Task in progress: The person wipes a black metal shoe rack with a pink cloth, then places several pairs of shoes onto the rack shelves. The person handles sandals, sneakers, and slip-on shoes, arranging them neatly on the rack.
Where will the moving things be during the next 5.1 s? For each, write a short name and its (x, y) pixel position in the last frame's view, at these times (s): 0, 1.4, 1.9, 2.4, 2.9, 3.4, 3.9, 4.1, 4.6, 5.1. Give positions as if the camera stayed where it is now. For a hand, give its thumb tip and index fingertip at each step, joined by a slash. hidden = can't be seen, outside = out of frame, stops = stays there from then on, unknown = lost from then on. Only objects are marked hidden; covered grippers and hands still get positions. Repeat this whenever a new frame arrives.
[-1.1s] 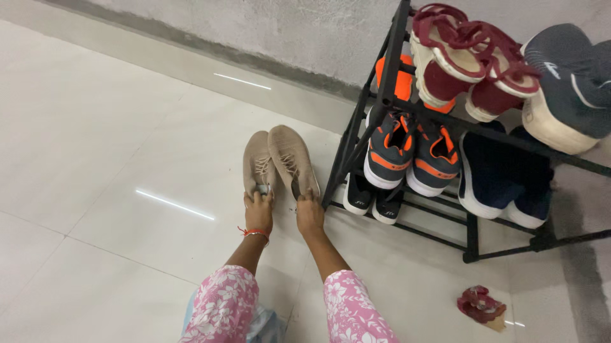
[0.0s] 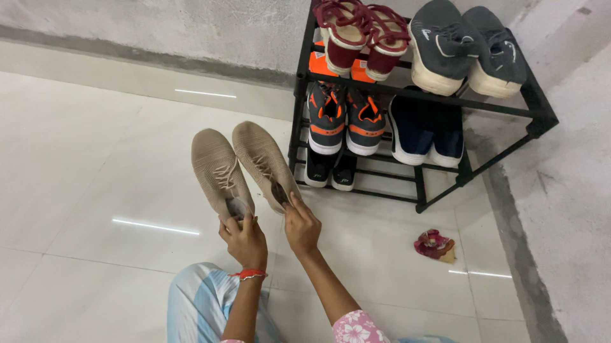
beige lace-up knit sneaker: (221, 174) (410, 217) (414, 204) (413, 171) (403, 160) (394, 157) (408, 148) (408, 148) hidden hidden
beige lace-up knit sneaker: (264, 164) (427, 213) (420, 208) (422, 182) (417, 172) (411, 170) (420, 168) hidden hidden hidden
left hand: (255, 218)/(251, 208) (385, 264)/(393, 253) (390, 246)/(399, 235) (393, 206)/(401, 195) (392, 185)/(395, 179) (384, 177)/(390, 170) (402, 172)/(395, 176) (416, 153)/(405, 174) (441, 109)/(430, 143) (432, 108)/(426, 143)
right hand: (289, 206)/(289, 208) (413, 265)/(415, 257) (408, 252)/(410, 248) (416, 212)/(418, 208) (414, 187)/(413, 184) (407, 180)/(407, 178) (409, 179)/(408, 177) (426, 159)/(417, 172) (466, 112)/(442, 146) (458, 113)/(435, 146)

